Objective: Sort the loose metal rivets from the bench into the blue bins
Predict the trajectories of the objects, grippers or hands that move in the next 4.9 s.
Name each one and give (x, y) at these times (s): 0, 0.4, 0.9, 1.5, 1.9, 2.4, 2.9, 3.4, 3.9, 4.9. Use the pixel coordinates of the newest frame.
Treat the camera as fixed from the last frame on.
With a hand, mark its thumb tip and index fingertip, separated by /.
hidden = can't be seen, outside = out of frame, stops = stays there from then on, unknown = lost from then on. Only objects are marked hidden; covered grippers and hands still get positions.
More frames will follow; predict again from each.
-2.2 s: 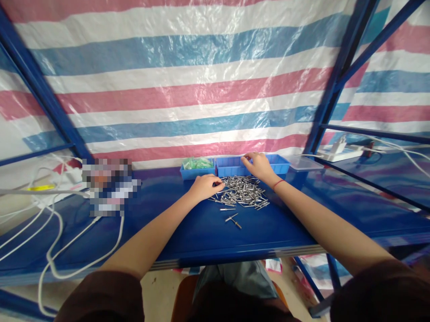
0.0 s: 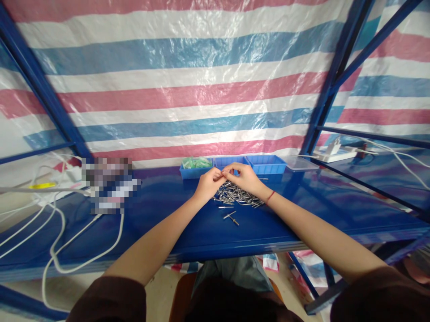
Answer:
small metal rivet: (222, 174) (224, 171) (244, 157) hidden hidden hidden hidden hidden hidden hidden
left hand: (227, 177)/(223, 179) (222, 171)/(221, 168) (221, 181)/(224, 180) (224, 174)/(224, 173) (227, 175)/(224, 175) (224, 171)/(224, 172) (200, 171)/(202, 168) (203, 171)/(204, 169) (203, 171)/(205, 169) (218, 174)/(222, 175)
right hand: (224, 173)/(223, 174) (228, 170)/(226, 174) (242, 157)/(242, 162) (225, 168)/(226, 171) (223, 170)/(224, 172) (229, 169)/(226, 174) (236, 165)/(234, 163) (236, 168)/(233, 168) (229, 182)/(223, 185) (224, 190)/(223, 194)

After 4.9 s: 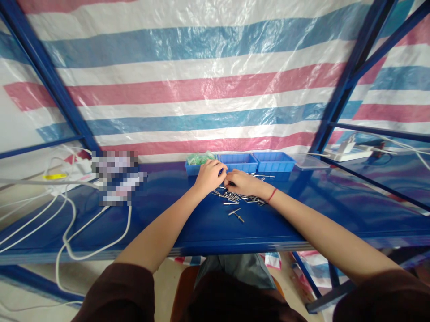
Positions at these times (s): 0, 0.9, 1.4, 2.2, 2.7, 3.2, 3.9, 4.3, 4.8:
small metal rivet: hidden hidden hidden hidden hidden hidden (229, 167) (231, 168) (248, 157)
left hand: (224, 170)/(227, 171) (231, 172)/(231, 172) (232, 172)/(230, 172) (225, 179)/(230, 179) (228, 182)/(230, 183) (230, 182)/(229, 184) (229, 169)/(228, 170) (231, 170)/(229, 171) (227, 174)/(229, 173)
right hand: (229, 187)/(228, 190) (232, 168)/(232, 165) (232, 169)/(230, 170) (246, 156)/(245, 160) (238, 165)/(234, 168) (236, 168)/(234, 172) (229, 166)/(229, 169) (233, 169)/(228, 170) (246, 157)/(246, 160)

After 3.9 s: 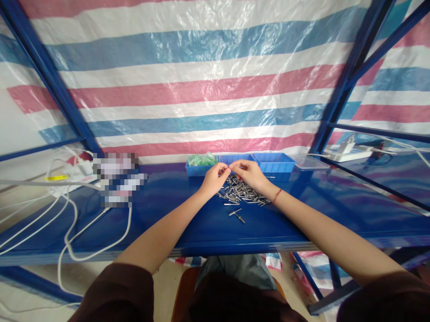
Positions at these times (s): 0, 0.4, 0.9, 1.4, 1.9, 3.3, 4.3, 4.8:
small metal rivet: (229, 167) (231, 169) (248, 158) hidden hidden hidden hidden hidden
small metal rivet: hidden hidden hidden hidden hidden (227, 168) (243, 156) hidden
left hand: (229, 170)/(229, 171) (232, 171)/(229, 172) (227, 175)/(229, 174) (227, 182)/(230, 182) (229, 182)/(228, 184) (233, 171)/(233, 171) (226, 179)/(232, 177) (229, 181)/(232, 181)
right hand: (229, 166)/(229, 169) (234, 170)/(228, 171) (246, 157)/(246, 161) (238, 165)/(236, 165) (237, 168)/(234, 169) (228, 169)/(227, 170) (243, 157)/(242, 159) (239, 162)/(235, 163)

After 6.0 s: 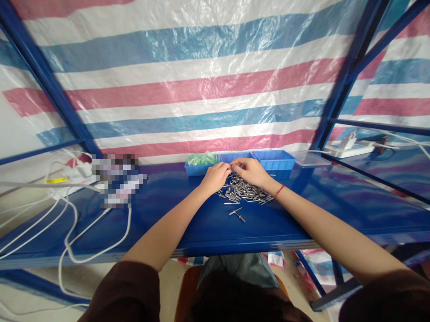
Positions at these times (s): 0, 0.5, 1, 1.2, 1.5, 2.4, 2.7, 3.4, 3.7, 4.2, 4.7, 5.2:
small metal rivet: hidden hidden hidden hidden hidden hidden hidden (229, 168) (230, 167) (229, 165) (241, 157) hidden
left hand: (230, 171)/(231, 172) (228, 162)/(228, 161) (234, 169)/(235, 170) (235, 170)/(234, 170) (232, 168)/(230, 166) (229, 179)/(236, 179) (231, 180)/(231, 180) (226, 168)/(228, 171) (231, 169)/(231, 170) (231, 168)/(231, 168) (227, 166)/(228, 165) (227, 183)/(232, 186)
right hand: (235, 167)/(230, 168) (229, 165)/(227, 166) (230, 163)/(230, 165) (230, 166)/(229, 167) (236, 166)/(232, 167) (243, 158)/(241, 164) (239, 161)/(236, 166) (234, 167)/(232, 168) (231, 164)/(230, 166) (232, 167)/(227, 166) (240, 157)/(240, 163) (243, 158)/(243, 163)

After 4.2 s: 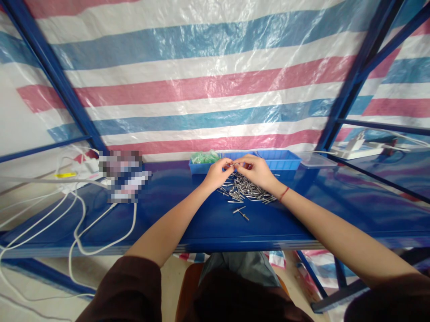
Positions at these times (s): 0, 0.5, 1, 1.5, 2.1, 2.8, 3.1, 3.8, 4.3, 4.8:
small metal rivet: (233, 164) (246, 156) hidden hidden hidden hidden hidden hidden hidden hidden
small metal rivet: hidden hidden hidden hidden (235, 166) (246, 154) hidden hidden hidden hidden
left hand: (235, 167)/(235, 166) (231, 164)/(233, 164) (231, 182)/(236, 185) (234, 177)/(234, 180) (233, 166)/(234, 166) (235, 169)/(236, 166) (242, 187)/(242, 187) (243, 191)/(244, 191) (242, 187)/(240, 188) (238, 188)/(242, 189)
right hand: (236, 166)/(232, 165) (245, 156)/(245, 162) (248, 157)/(247, 162) (244, 166)/(239, 168) (235, 169)/(233, 171) (244, 154)/(245, 159) (248, 155)/(248, 155) (243, 163)/(240, 165) (242, 165)/(239, 166) (242, 166)/(238, 168)

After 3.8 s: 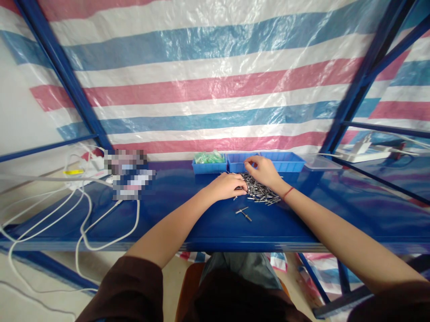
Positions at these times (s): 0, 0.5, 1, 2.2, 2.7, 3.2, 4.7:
left hand: (246, 192)/(247, 191) (245, 188)/(243, 189) (241, 189)/(245, 190) (235, 175)/(235, 176) (234, 170)/(235, 167) (235, 167)/(237, 166) (229, 165)/(232, 161)
right hand: (247, 163)/(243, 165) (246, 166)/(242, 167) (245, 166)/(242, 168) (242, 169)/(239, 173) (239, 170)/(235, 171) (236, 170)/(236, 174) (243, 145)/(242, 149)

